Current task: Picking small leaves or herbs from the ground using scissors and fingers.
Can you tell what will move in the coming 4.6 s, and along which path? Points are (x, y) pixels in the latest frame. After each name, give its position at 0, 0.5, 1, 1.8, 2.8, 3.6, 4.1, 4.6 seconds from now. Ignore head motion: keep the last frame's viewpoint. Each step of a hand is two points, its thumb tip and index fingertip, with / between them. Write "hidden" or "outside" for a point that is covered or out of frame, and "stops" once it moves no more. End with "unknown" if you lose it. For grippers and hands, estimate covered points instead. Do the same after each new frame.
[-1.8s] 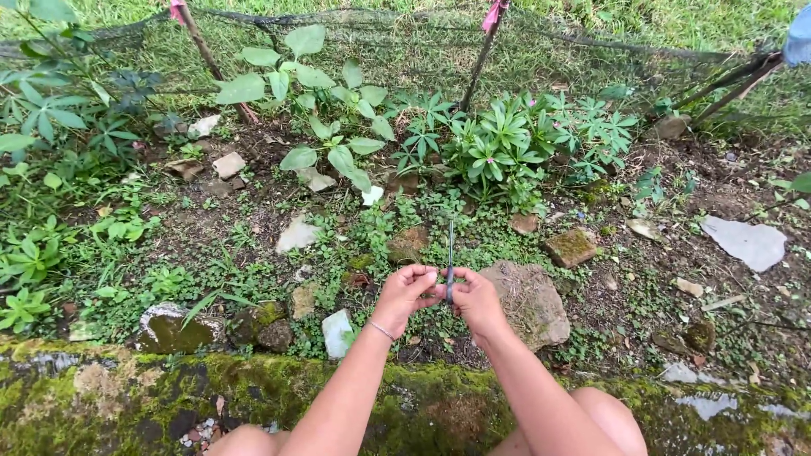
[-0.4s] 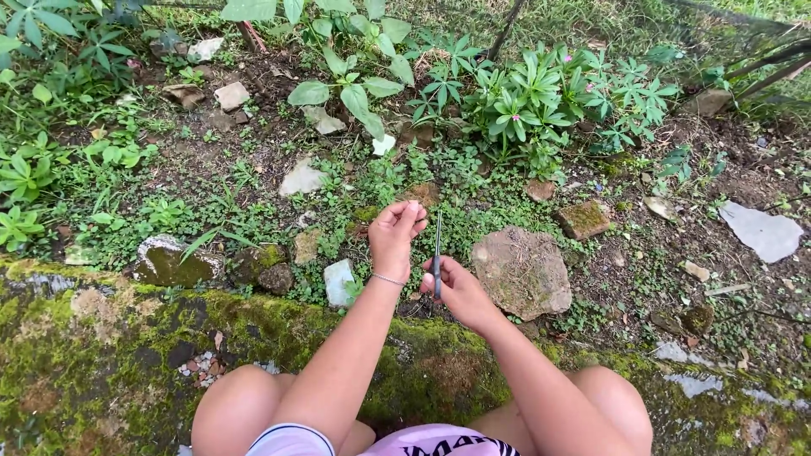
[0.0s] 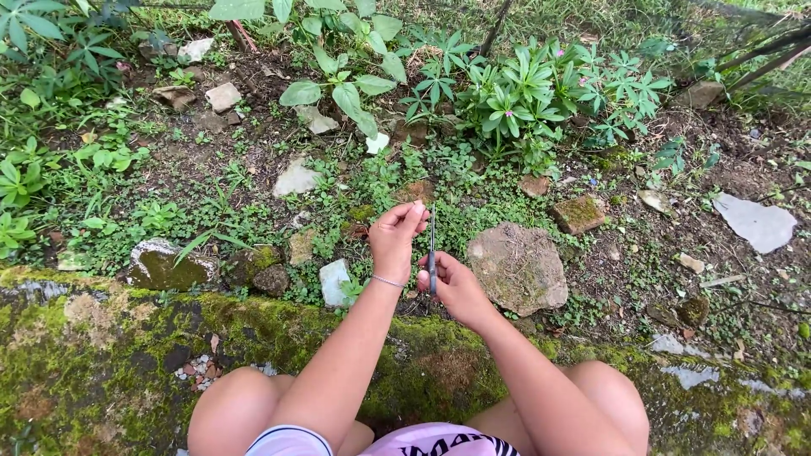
grey-handled scissors: (432, 251) (438, 246) (441, 245) (440, 245) (438, 245) (435, 248) (437, 245) (474, 226)
thin small plant stem: (409, 208) (408, 213) (405, 205) (410, 207) (412, 204) (413, 206) (417, 208) (432, 219)
left hand: (418, 208)/(420, 204) (419, 210)/(420, 209) (413, 207)/(414, 205) (419, 210)/(420, 207) (422, 208)/(424, 207) (419, 207)/(420, 204) (427, 212)/(429, 206) (440, 221)/(442, 216)
right hand: (418, 275)/(418, 266) (425, 269)/(424, 266) (427, 267)/(428, 264) (427, 266)/(427, 263) (425, 267)/(427, 263) (423, 272)/(425, 264) (424, 269)/(426, 264) (448, 246)/(456, 232)

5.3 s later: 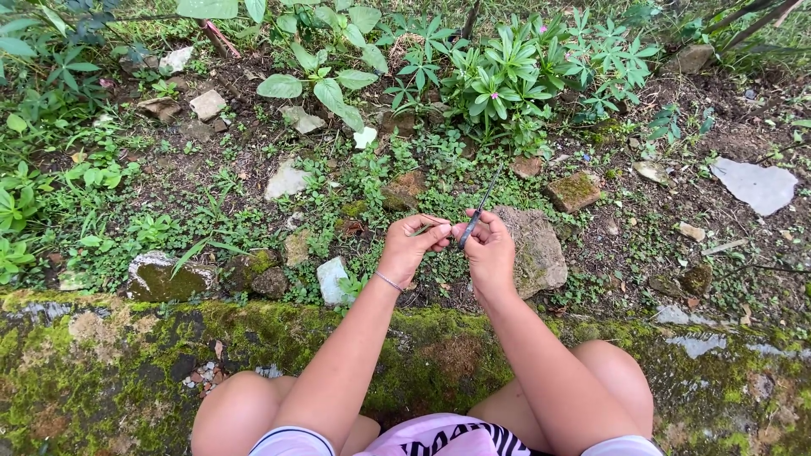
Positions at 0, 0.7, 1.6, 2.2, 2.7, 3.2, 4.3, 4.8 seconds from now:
grey-handled scissors: (478, 212) (478, 212) (422, 241) (429, 233) (431, 231) stops
thin small plant stem: (437, 223) (431, 223) (397, 203) (406, 203) (406, 202) (400, 201) (400, 201) (408, 206)
left hand: (445, 226)/(447, 223) (438, 224)/(439, 220) (405, 200)/(403, 192) (415, 204)/(414, 197) (414, 203)/(413, 196) (408, 199)/(407, 192) (407, 198)/(404, 195) (419, 205)/(416, 203)
right hand: (456, 229)/(468, 211) (456, 229)/(468, 213) (409, 267)/(408, 254) (418, 259)/(417, 252) (420, 256)/(419, 251) (422, 255)/(420, 248) (420, 257)/(421, 247) (426, 250)/(425, 247)

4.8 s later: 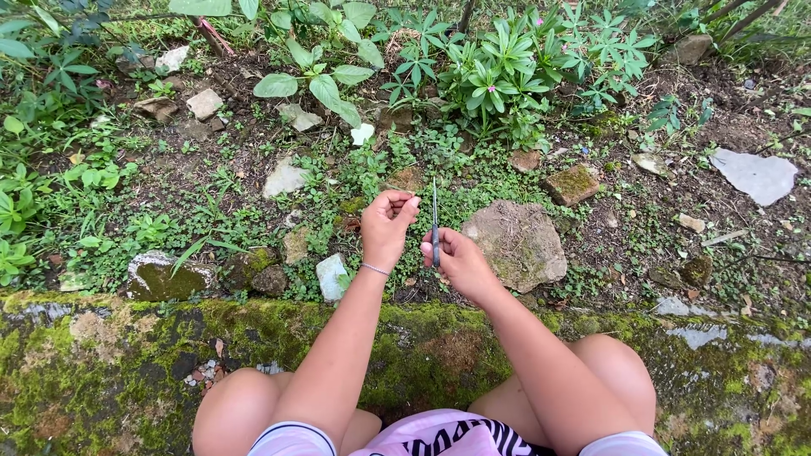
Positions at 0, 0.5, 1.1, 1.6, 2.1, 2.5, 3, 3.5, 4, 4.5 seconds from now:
thin small plant stem: (404, 201) (399, 201) (402, 201) (399, 199) (402, 198) (398, 197) (402, 198) (398, 195) (395, 194) (382, 189)
left hand: (416, 200)/(412, 198) (409, 198)/(406, 195) (413, 199)/(411, 197) (406, 196)/(404, 193) (409, 197)/(409, 195) (405, 195)/(404, 192) (411, 198)/(408, 190) (406, 196)/(406, 184) (400, 193)/(400, 189) (389, 188)/(394, 188)
right hand: (424, 245)/(423, 242) (418, 251)/(418, 252) (421, 249)/(420, 248) (413, 257)/(412, 255) (415, 256)/(416, 255) (417, 253)/(417, 252) (413, 255)/(415, 255) (416, 255)/(419, 256) stops

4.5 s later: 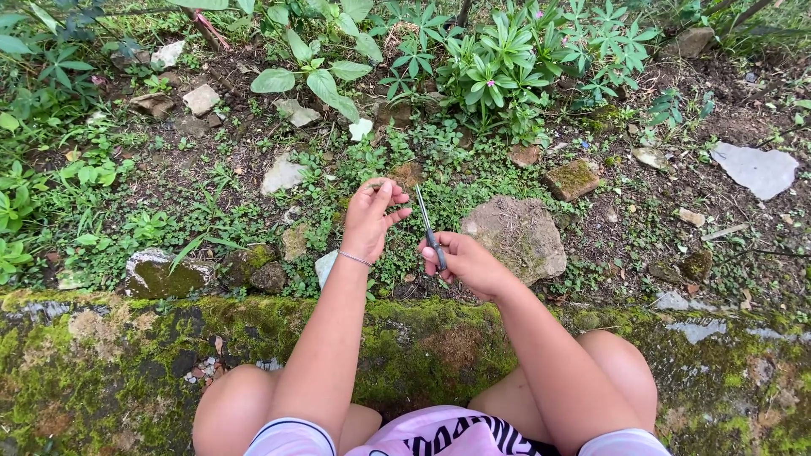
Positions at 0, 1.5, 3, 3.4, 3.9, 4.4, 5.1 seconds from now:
thin small plant stem: (381, 186) (378, 186) (395, 192) (400, 194) (400, 194) (395, 192) (392, 191)
left hand: (388, 185)/(394, 186) (384, 185)/(389, 185) (397, 188)/(402, 185) (405, 193)/(409, 186) (407, 193)/(408, 186) (403, 190)/(405, 183) (397, 189)/(399, 184)

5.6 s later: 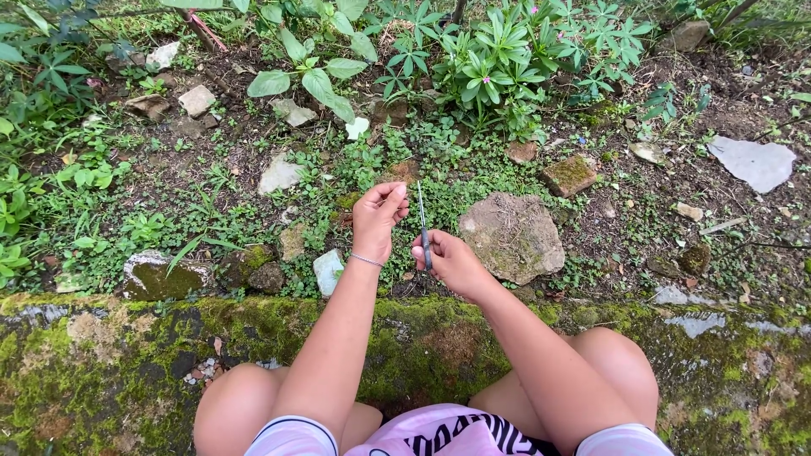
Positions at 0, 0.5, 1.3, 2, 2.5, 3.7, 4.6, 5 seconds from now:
grey-handled scissors: (423, 225) (420, 231) (425, 228) (421, 229) (434, 220) (476, 200) stops
thin small plant stem: (394, 191) (389, 190) (398, 191) (401, 192) (401, 192) (434, 221) (432, 219) (425, 218)
left hand: (400, 189)/(402, 186) (394, 187)/(397, 184) (402, 191)/(405, 188) (405, 191)/(408, 188) (405, 192)/(408, 188) (447, 234)/(443, 194) (438, 224)/(441, 213) (435, 222)/(435, 216)
right hand: (413, 251)/(414, 249) (410, 253)/(410, 253) (413, 251)/(414, 250) (410, 253)/(410, 252) (417, 245)/(417, 244) (451, 218)/(462, 205) stops

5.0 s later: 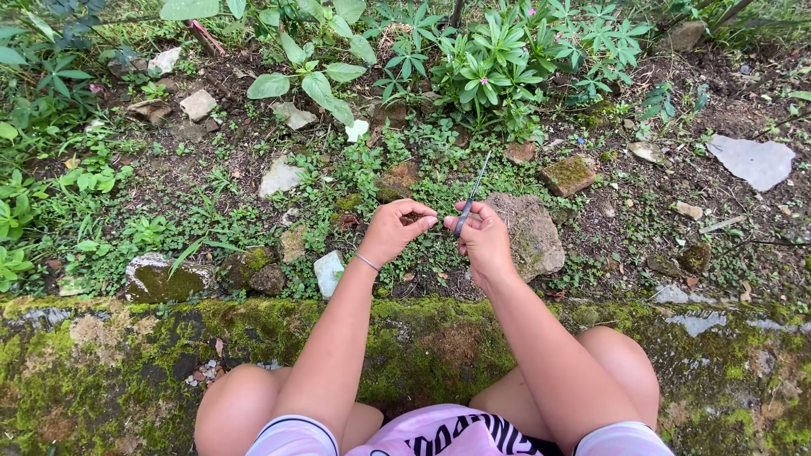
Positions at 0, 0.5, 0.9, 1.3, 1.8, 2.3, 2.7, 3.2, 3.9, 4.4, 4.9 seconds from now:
grey-handled scissors: (470, 198) (472, 197) (473, 197) (446, 209) (423, 223) (425, 222) (423, 226) (423, 224) (469, 192) stops
thin small plant stem: (423, 218) (423, 217) (419, 214) (396, 195) (395, 194) (398, 195) (397, 194) (401, 197) (433, 212) (435, 214) (427, 212)
left hand: (433, 222)/(434, 216) (434, 222)/(435, 215) (431, 216)/(432, 212) (407, 193)/(407, 190) (404, 191)/(404, 190) (407, 192)/(407, 192) (407, 192)/(407, 191) (412, 195)/(410, 192) (436, 217)/(437, 209) (440, 220)/(441, 213) (435, 217)/(437, 205)
right hand: (447, 218)/(456, 206) (448, 219)/(457, 206) (450, 217)/(459, 204) (431, 227)/(436, 215) (413, 248)/(414, 242) (415, 245)/(418, 243) (411, 248)/(412, 244) (413, 249)/(416, 246) (443, 212)/(452, 201) (446, 212)/(455, 201) (448, 211)/(458, 199)

